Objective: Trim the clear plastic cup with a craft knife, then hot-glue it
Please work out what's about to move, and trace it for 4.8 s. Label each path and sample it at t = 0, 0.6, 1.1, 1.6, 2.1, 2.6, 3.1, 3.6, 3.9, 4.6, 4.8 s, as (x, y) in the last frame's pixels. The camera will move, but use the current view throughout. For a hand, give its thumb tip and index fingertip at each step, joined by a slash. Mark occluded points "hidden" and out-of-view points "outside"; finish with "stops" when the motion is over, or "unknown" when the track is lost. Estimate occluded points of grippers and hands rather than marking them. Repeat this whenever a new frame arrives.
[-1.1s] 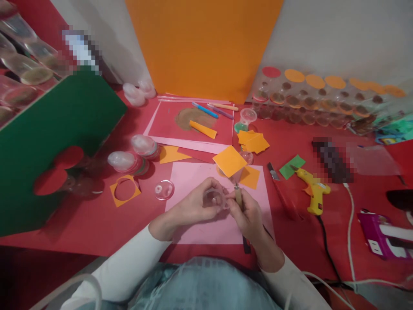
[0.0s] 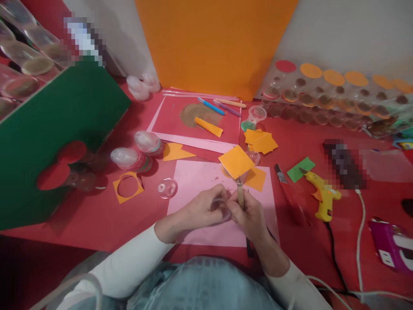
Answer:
clear plastic cup: (221, 205) (218, 200) (206, 183) (203, 181) (210, 184) stops
craft knife: (241, 195) (235, 199) (234, 193) (231, 193) (226, 203) (224, 201) stops
left hand: (226, 214)/(225, 205) (228, 215)/(222, 192) (213, 183)/(205, 181) (209, 191)/(204, 178) (211, 190)/(212, 182) stops
right hand: (226, 200)/(232, 207) (234, 205)/(228, 195) (237, 200)/(232, 191) (236, 199)/(229, 189) (229, 205)/(223, 194) (228, 204)/(218, 192) stops

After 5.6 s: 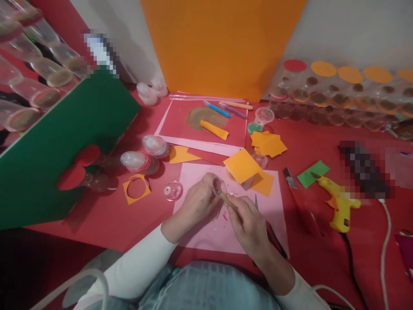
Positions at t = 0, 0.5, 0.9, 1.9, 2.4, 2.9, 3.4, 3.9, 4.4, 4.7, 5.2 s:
clear plastic cup: (219, 188) (219, 187) (219, 188) (227, 197) (228, 201) (229, 201) (230, 203) (230, 201) (230, 201) (231, 203) (225, 196)
craft knife: (229, 203) (229, 204) (230, 205) (240, 207) (239, 210) (238, 210) (240, 207) (239, 209) (240, 207) (241, 206) (251, 202)
left hand: (222, 193)/(219, 187) (219, 194)/(218, 186) (218, 194)/(218, 186) (225, 202)/(227, 198) (225, 208)/(228, 204) (226, 207)/(228, 204) (228, 209)/(229, 207) (225, 210)/(229, 207) (226, 208)/(229, 205) (229, 209)/(231, 208) (230, 201)/(231, 190)
right hand: (232, 205)/(223, 195) (235, 209)/(224, 198) (234, 208)/(224, 198) (229, 208)/(238, 217) (231, 209)/(239, 221) (231, 207)/(238, 221) (233, 205)/(237, 219) (232, 208)/(238, 220) (232, 206)/(238, 219) (233, 207)/(238, 216) (241, 204)/(244, 216)

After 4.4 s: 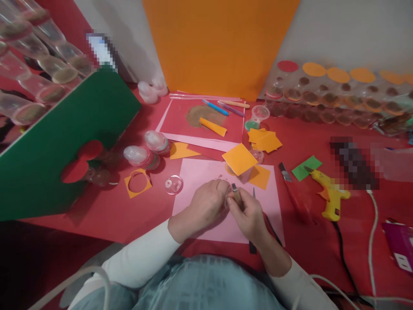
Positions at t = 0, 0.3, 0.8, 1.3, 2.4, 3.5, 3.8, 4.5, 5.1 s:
clear plastic cup: (228, 194) (229, 195) (224, 188) (224, 189) (228, 193) (234, 203) (233, 195) (229, 193) (229, 196)
craft knife: (237, 197) (238, 197) (248, 193) (243, 194) (247, 190) (250, 193) (260, 193) (251, 192) (259, 197)
left hand: (224, 200)/(227, 198) (227, 201)/(229, 200) (229, 192)/(229, 182) (230, 190)/(227, 184) (229, 199)/(231, 184) (237, 210)/(244, 195) (229, 199)/(234, 182) (234, 200)/(234, 184) (240, 209)/(232, 188)
right hand: (230, 197)/(236, 209) (232, 199)/(236, 206) (239, 195)/(241, 206) (233, 195)/(244, 208) (234, 195)/(236, 199) (237, 195)/(245, 203) (245, 191)/(252, 205) (235, 194)/(237, 195) (242, 193)/(246, 206)

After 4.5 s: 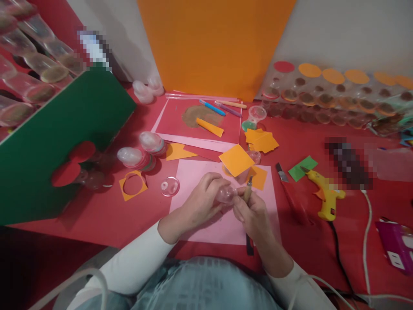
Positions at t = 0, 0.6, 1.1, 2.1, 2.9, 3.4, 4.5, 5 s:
clear plastic cup: (226, 195) (225, 198) (229, 200) (218, 178) (208, 185) (209, 185) (212, 189) (202, 191)
craft knife: (248, 193) (255, 199) (253, 192) (275, 196) (259, 199) (257, 197) (262, 215) (262, 215)
left hand: (230, 201)/(231, 185) (237, 212)/(228, 190) (231, 199)/(237, 193) (210, 173)/(216, 168) (211, 181)/(212, 174) (208, 182)/(211, 172) (207, 183)/(214, 176) (192, 179)/(209, 180)
right hand: (232, 195)/(234, 197) (239, 195)/(243, 208) (233, 193)/(240, 200) (265, 195)/(260, 190) (268, 201)/(262, 198) (263, 197)/(260, 196) (285, 195)/(284, 187) (287, 195)/(287, 186)

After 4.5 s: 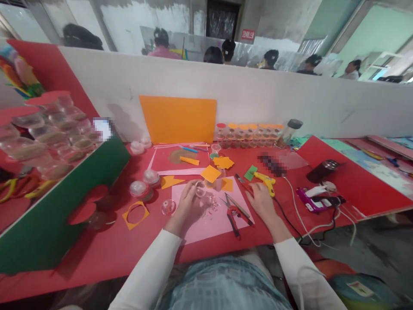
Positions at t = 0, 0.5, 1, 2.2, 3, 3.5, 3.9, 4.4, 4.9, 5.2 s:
yellow hot glue gun: (267, 182) (267, 182) (265, 178) (274, 176) (233, 195) (232, 196) (232, 195) (230, 194) (231, 196) (230, 205)
left hand: (198, 185)/(201, 184) (189, 184)/(199, 186) (197, 185)/(197, 183) (209, 194)/(205, 185) (206, 196)/(204, 184) (207, 198)/(207, 187) (207, 200)/(207, 188) (207, 200)/(208, 191) (207, 199)/(207, 186) (207, 196)/(208, 184)
right hand: (247, 190)/(246, 186) (250, 192)/(249, 187) (267, 186)/(267, 182) (258, 186)/(260, 190) (230, 199)/(229, 199) (230, 199)/(229, 200) (230, 200)/(229, 201) (228, 199)/(231, 204) (228, 200)/(229, 202) (234, 202)/(225, 194)

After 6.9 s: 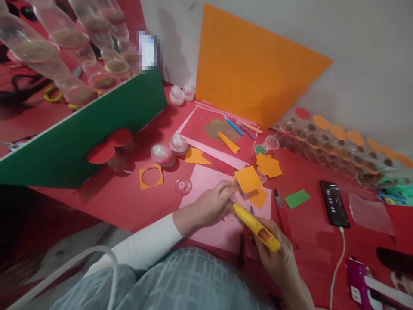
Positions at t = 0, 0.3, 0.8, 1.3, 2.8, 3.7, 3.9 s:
clear plastic cup: (230, 199) (229, 199) (230, 198) (224, 189) (223, 185) stops
yellow hot glue gun: (256, 226) (255, 225) (257, 228) (275, 229) (275, 223) (276, 226) (268, 225)
left hand: (229, 205)/(238, 196) (228, 206)/(237, 196) (230, 203)/(237, 193) (230, 197)/(231, 179) (226, 193)/(227, 180) (198, 185)/(195, 168) (188, 192)/(181, 173)
right hand: (259, 232)/(254, 220) (257, 230)/(252, 220) (261, 235)/(258, 224) (267, 231)/(268, 225) (262, 227)/(262, 221) (265, 230)/(264, 228) (260, 228)/(258, 224)

